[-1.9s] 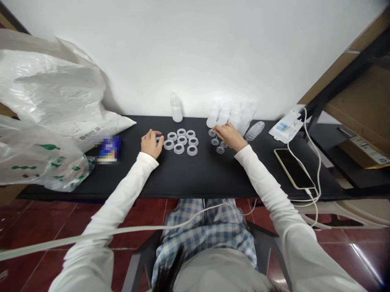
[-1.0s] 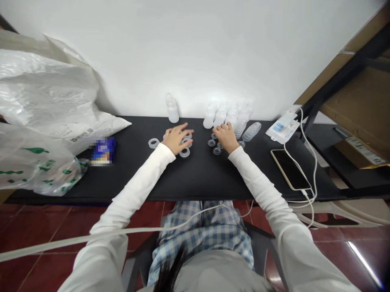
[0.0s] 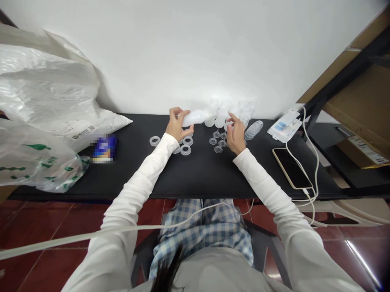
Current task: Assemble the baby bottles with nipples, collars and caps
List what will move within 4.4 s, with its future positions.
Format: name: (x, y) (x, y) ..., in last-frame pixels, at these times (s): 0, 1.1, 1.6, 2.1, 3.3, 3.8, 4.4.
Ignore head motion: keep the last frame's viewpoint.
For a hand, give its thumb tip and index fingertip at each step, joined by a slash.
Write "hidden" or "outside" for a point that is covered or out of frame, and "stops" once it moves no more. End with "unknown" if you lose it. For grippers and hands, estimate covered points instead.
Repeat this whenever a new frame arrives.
frosted baby bottle body: (191, 118) (208, 139) (199, 134) (198, 132) (195, 117) (202, 113) (207, 113)
clear bottle cap: (209, 114) (227, 140) (220, 136) (219, 133) (249, 123) (255, 121) (246, 125)
white collar ring: (203, 116) (222, 140) (214, 135) (213, 133) hidden hidden hidden
clear silicone nipple: (208, 114) hidden (219, 136) (218, 133) hidden hidden hidden
left hand: (192, 126)/(189, 113) (201, 135)/(203, 131) (186, 119)/(192, 131) (186, 121)/(191, 128) (199, 125)/(192, 118) (206, 121)/(200, 111) (210, 123)/(207, 112)
right hand: (229, 125)/(228, 115) (230, 130)/(219, 134) (211, 141)/(213, 131) (211, 139)/(213, 126) (238, 121)/(251, 115) (247, 119)/(259, 112) (235, 122)/(245, 116)

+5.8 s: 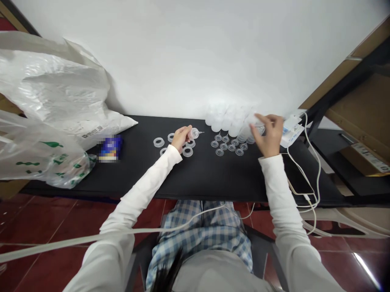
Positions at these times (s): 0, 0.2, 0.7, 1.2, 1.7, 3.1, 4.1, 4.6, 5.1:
white collar ring: (194, 133) (197, 133) (209, 136) (199, 141) (167, 141) stops
white collar ring: hidden hidden (190, 133) (190, 133) (190, 133) (190, 133) (189, 134) (197, 129) (198, 131)
clear silicone nipple: (198, 133) (202, 132) (213, 134) (203, 141) (206, 144) (207, 147) (206, 148) (206, 146) (209, 141)
left hand: (193, 125)/(188, 135) (197, 126)/(192, 135) (209, 129)/(203, 136) (199, 131)/(201, 139) (172, 141)/(165, 138) (194, 140)/(196, 133) (192, 139)/(194, 133) (200, 128)/(199, 125) (194, 123)/(194, 129)
right hand: (249, 126)/(253, 117) (260, 124)/(266, 118) (220, 136)/(219, 129) (201, 143)/(203, 142) (208, 146)/(205, 144) (205, 157)/(204, 159) (210, 148)/(208, 148) (207, 148)/(206, 146) (210, 140)/(207, 138)

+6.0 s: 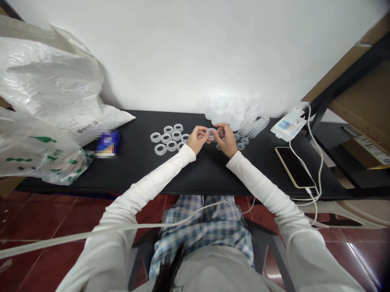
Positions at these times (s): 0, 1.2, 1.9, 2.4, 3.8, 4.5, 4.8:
frosted baby bottle body: (217, 116) (217, 116) (217, 116) (217, 116) (211, 125) (199, 132) (196, 133)
white collar ring: (211, 134) (211, 131) (210, 133) (208, 130) (226, 125) (214, 130) (212, 132)
clear silicone nipple: (212, 135) (212, 134) (211, 135) (211, 127) (230, 125) (218, 130) (216, 132)
left hand: (212, 130)/(206, 131) (213, 133)/(206, 131) (213, 133)/(205, 132) (209, 130)/(204, 128) (209, 131)/(213, 120) (201, 133)/(201, 126) (193, 124)/(198, 129)
right hand: (212, 131)/(214, 126) (214, 131)/(213, 130) (211, 133)/(214, 133) (216, 130)/(214, 124) (231, 121)/(230, 120) (217, 133)/(218, 128) (215, 135)/(215, 130)

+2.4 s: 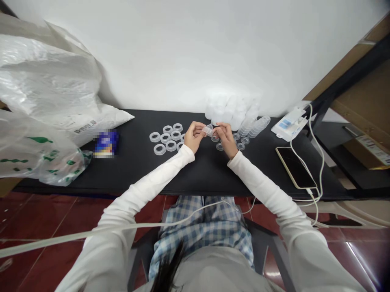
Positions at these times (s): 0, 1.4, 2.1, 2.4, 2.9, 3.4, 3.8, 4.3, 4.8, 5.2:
frosted baby bottle body: (217, 115) (211, 125) (199, 131) (196, 133) (198, 137) (201, 140) (201, 135) (205, 137) (207, 137) (203, 137)
white collar ring: (208, 130) (226, 125) (214, 130) (211, 132) (213, 136) (216, 140) (216, 135) stops
clear silicone nipple: (211, 127) (231, 124) (218, 129) (216, 132) (218, 136) (221, 141) (219, 135) (221, 135) (223, 135) (224, 135)
left hand: (209, 130)/(203, 128) (209, 130)/(213, 120) (201, 133)/(201, 126) (192, 124)/(198, 128) (194, 127)/(201, 131) (206, 148)/(206, 134) (206, 141)/(204, 127) (206, 142)/(209, 131) (206, 142)/(209, 132) (206, 144)/(205, 129)
right hand: (217, 129)/(214, 124) (231, 121)/(230, 120) (218, 133)/(218, 127) (215, 135)/(215, 130) (215, 135)/(213, 133) (211, 144)/(218, 142) (211, 142)/(213, 127) (216, 134)/(216, 132) (224, 128)/(221, 129) (247, 118)/(252, 114)

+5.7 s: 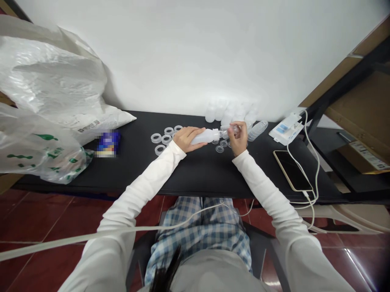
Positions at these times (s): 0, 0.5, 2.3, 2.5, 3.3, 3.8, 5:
frosted baby bottle body: (202, 136) (204, 142) (157, 115) (161, 115) stops
clear bottle cap: (233, 131) (224, 139) (154, 102) (156, 101) stops
white collar ring: (216, 135) (218, 140) (155, 108) (158, 107) stops
white collar ring: (156, 138) (156, 138) hidden hidden (177, 124) (212, 133) (211, 137)
clear silicone nipple: (222, 134) (223, 139) (154, 103) (156, 102) stops
left hand: (206, 143)/(204, 129) (210, 140)/(208, 138) (161, 118)/(151, 112) (163, 120)/(155, 113) (177, 122)/(177, 120) (208, 127)/(213, 128) (215, 136)/(210, 134)
right hand: (230, 127)/(231, 124) (224, 134)/(221, 134) (213, 141)/(214, 140) (213, 141)/(214, 140) (212, 138)/(212, 137) (215, 134)/(215, 132) (211, 137)/(214, 136)

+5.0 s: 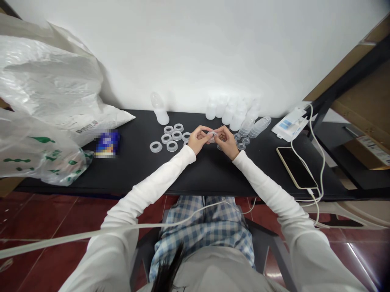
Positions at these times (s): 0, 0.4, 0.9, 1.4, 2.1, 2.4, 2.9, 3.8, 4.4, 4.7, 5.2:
frosted baby bottle body: (211, 110) (211, 110) (211, 110) (211, 110) (211, 110) (211, 110) (211, 110) (200, 127) (196, 132) (195, 136) (195, 131)
white collar ring: (211, 135) (212, 135) (212, 135) (213, 132) (212, 135) (208, 133) (217, 129) (220, 125) (213, 133) (211, 135) (211, 131)
clear silicone nipple: (212, 136) (212, 137) (212, 137) (213, 135) (212, 135) (211, 128) (222, 129) (225, 126) (218, 133) (216, 136) (216, 131)
left hand: (215, 134)/(211, 132) (215, 133)/(211, 132) (215, 134)/(210, 133) (215, 135)/(210, 131) (213, 136)/(208, 133) (210, 132)/(204, 130) (211, 124)/(204, 113) (200, 133)/(202, 122) (195, 124)/(193, 129) (192, 120)/(192, 132) (190, 123)/(191, 128)
right hand: (212, 134)/(215, 134) (213, 133)/(214, 133) (212, 134)/(215, 135) (213, 133)/(214, 131) (212, 135)/(213, 132) (213, 135)/(214, 124) (219, 128)/(222, 126) (223, 128)/(224, 123) (216, 136)/(214, 138) (216, 139)/(212, 142) (215, 137)/(213, 131)

